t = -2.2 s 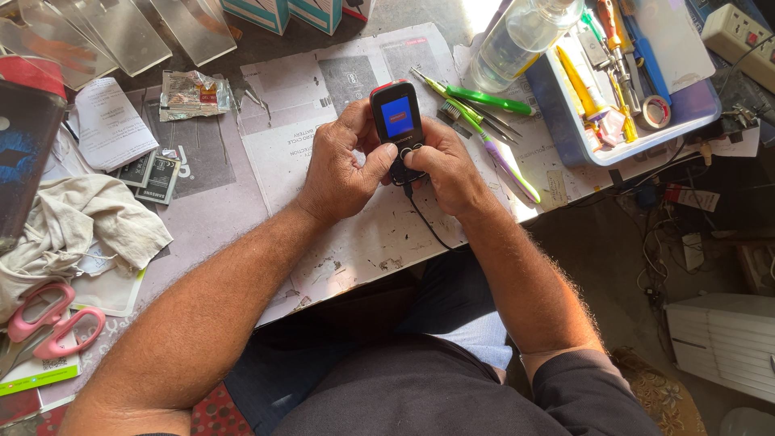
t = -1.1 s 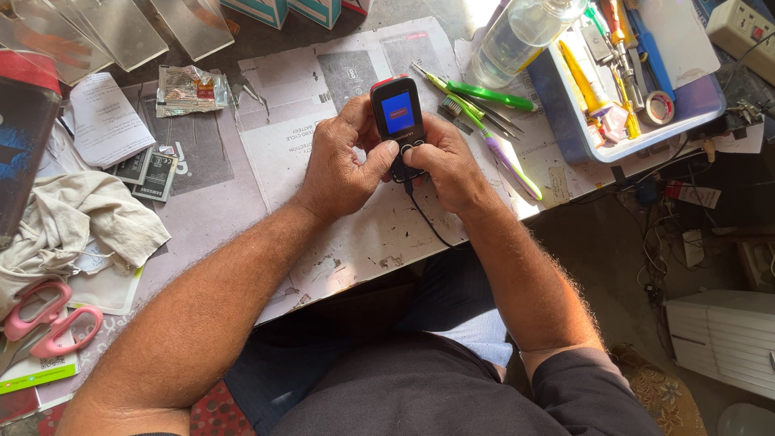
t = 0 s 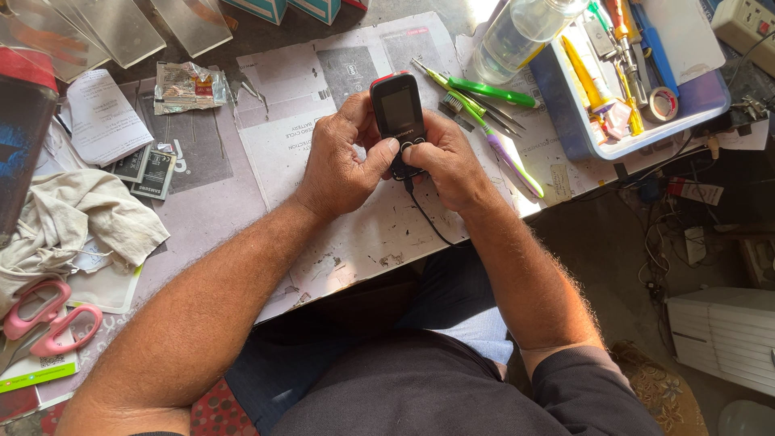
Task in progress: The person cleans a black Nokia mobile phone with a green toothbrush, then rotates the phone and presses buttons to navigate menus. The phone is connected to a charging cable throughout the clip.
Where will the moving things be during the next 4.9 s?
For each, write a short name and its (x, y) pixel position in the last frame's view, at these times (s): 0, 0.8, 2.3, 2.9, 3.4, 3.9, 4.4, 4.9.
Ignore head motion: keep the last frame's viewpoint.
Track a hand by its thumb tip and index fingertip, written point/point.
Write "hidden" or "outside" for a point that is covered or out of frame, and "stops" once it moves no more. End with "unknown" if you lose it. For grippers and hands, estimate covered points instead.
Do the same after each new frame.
left hand: (390, 143)/(392, 95) (392, 144)/(394, 96) (389, 145)/(392, 103) (389, 146)/(392, 101) (390, 145)/(392, 101) (372, 135)/(392, 95) (375, 127)/(392, 100) (376, 128)/(393, 105)
right hand: (411, 155)/(388, 130) (411, 156)/(387, 132) (408, 156)/(387, 131) (409, 157)/(391, 133) (409, 156)/(391, 132) (425, 135)/(389, 125) (440, 116)/(387, 114) (442, 111)/(389, 114)

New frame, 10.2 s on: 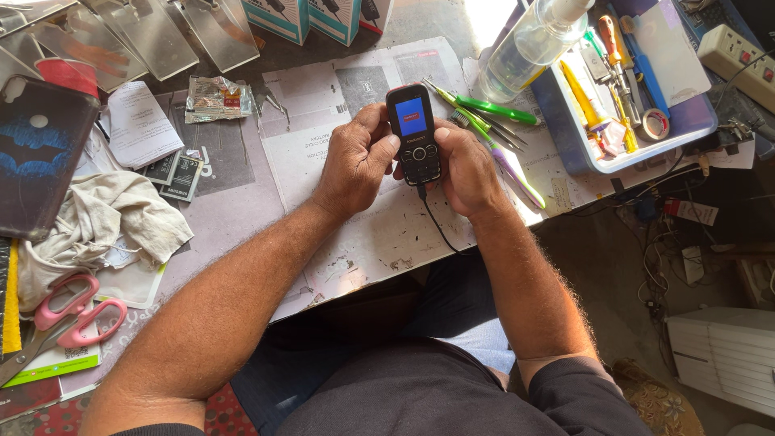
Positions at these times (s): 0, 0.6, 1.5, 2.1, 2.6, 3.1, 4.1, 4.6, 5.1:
right hand: (443, 131)/(402, 128) (441, 132)/(403, 128) (439, 136)/(404, 131) (437, 137)/(403, 130) (438, 137)/(403, 129) (430, 163)/(402, 130) (430, 157)/(403, 133) (426, 156)/(399, 133) (429, 164)/(404, 142)

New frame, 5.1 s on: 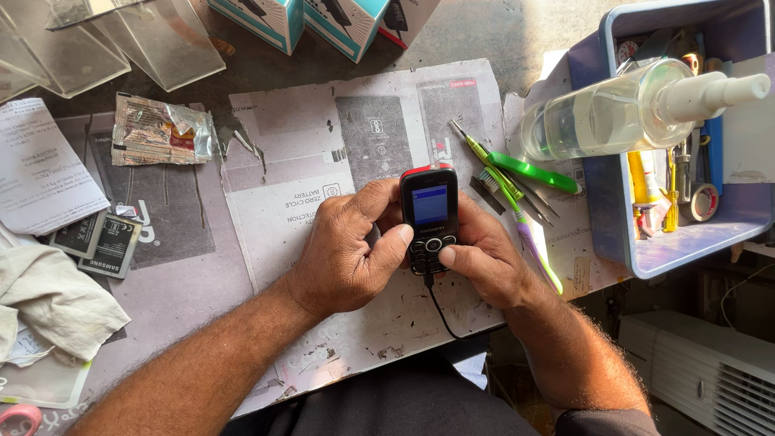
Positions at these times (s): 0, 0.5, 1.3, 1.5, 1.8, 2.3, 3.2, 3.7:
left hand: (404, 233)/(418, 189) (404, 233)/(419, 189) (405, 236)/(418, 191) (405, 238)/(416, 195) (406, 238)/(418, 196) (409, 243)/(422, 199) (413, 245)/(430, 205) (415, 246)/(433, 204)

